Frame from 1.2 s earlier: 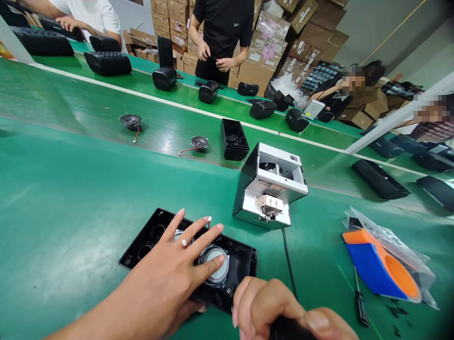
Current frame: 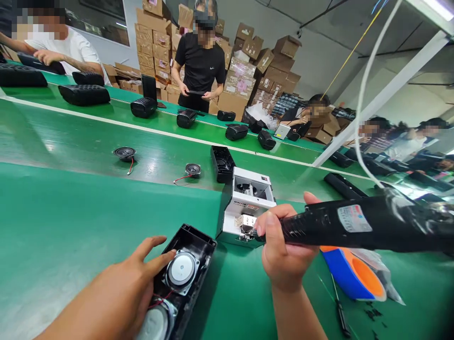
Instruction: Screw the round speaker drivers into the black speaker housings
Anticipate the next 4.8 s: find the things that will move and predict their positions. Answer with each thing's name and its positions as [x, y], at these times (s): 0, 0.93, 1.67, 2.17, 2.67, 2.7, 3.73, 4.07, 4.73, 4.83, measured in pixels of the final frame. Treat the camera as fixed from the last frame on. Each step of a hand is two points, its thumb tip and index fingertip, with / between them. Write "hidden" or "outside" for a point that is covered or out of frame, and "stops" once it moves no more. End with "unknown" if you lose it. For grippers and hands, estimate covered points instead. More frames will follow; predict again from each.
black speaker housing with two round drivers: hidden [194, 315] [195, 314] [193, 304] [191, 295] [191, 296] [192, 305] [191, 305] [188, 294] [189, 296]
black electric screwdriver: [348, 225] [285, 293] [289, 300] [340, 276] [338, 226] [336, 222] [292, 276] [316, 274] [383, 268] [373, 241]
right hand: [268, 211]/[304, 194] [237, 279]/[271, 246] [222, 290]/[247, 267] [277, 258]/[300, 238] [265, 213]/[301, 198] [265, 214]/[299, 198] [229, 272]/[256, 239] unknown

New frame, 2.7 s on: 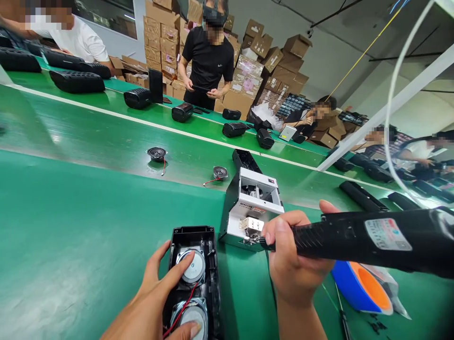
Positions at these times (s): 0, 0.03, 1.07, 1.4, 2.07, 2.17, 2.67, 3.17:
black speaker housing with two round drivers: [192, 297] [192, 297] [193, 307] [192, 307] [189, 295] [189, 297] [192, 305] [195, 314]
black electric screwdriver: [358, 238] [357, 234] [308, 289] [337, 290] [419, 292] [404, 259] [372, 274] outside
left hand: [177, 313]/[188, 255] [176, 315]/[189, 256] [178, 323]/[188, 256] [182, 319]/[190, 255] [176, 308]/[181, 256] [177, 308]/[182, 254] [179, 314]/[186, 257] [184, 319]/[191, 256]
right hand: [276, 218]/[316, 205] [276, 219]/[313, 205] [236, 279]/[267, 245] unknown

